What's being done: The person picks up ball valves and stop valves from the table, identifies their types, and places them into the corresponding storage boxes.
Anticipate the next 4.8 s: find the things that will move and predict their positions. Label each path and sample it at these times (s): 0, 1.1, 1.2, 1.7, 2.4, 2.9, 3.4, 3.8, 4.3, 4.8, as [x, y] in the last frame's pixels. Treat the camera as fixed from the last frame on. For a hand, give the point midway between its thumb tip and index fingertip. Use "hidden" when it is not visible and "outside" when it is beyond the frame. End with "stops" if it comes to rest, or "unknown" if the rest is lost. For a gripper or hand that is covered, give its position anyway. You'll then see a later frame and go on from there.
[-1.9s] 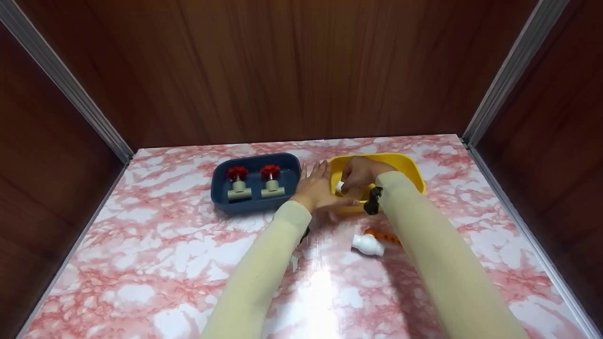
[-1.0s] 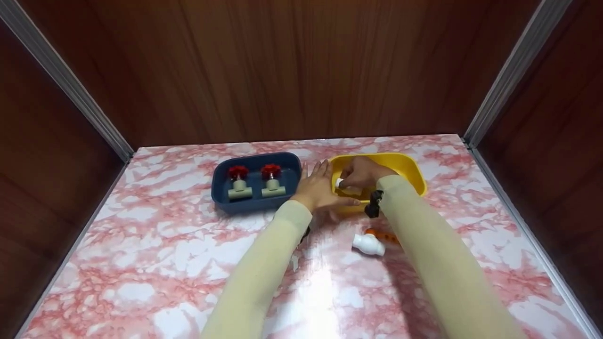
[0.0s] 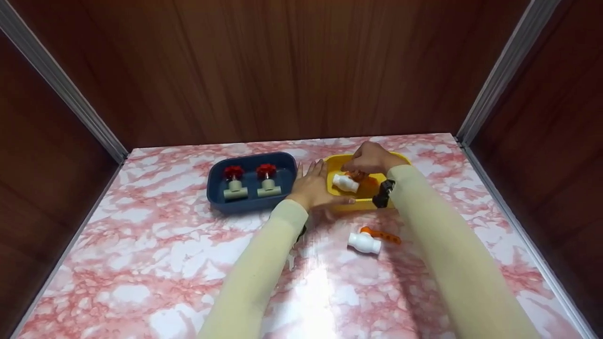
right hand: [350, 168] [369, 183] [369, 186] [371, 198] [371, 215] [372, 227] [370, 230] [368, 235] [367, 235] [361, 223]

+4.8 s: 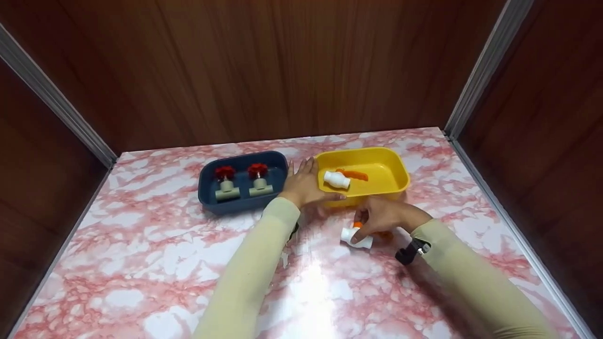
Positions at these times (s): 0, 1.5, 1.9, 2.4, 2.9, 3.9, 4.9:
white ball valve with orange handle: [360, 236] [363, 234] [377, 243] [378, 242] [377, 241] [381, 228] [382, 210]
right hand: [353, 218] [356, 220] [366, 227] [373, 241] [367, 232] [379, 227] [378, 208]

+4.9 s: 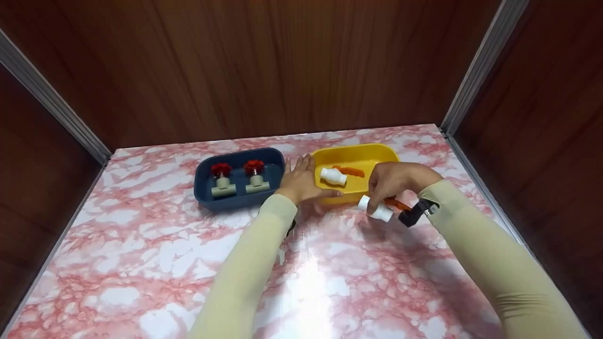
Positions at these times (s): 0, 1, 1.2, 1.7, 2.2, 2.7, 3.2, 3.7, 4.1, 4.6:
white ball valve with orange handle: [379, 207] [378, 193] [377, 189] [376, 182] [373, 173] [369, 168] [366, 166] [365, 168] [366, 171] [366, 174]
right hand: [375, 205] [374, 192] [373, 187] [372, 180] [369, 171] [365, 167] [362, 165] [360, 166] [361, 168] [362, 172]

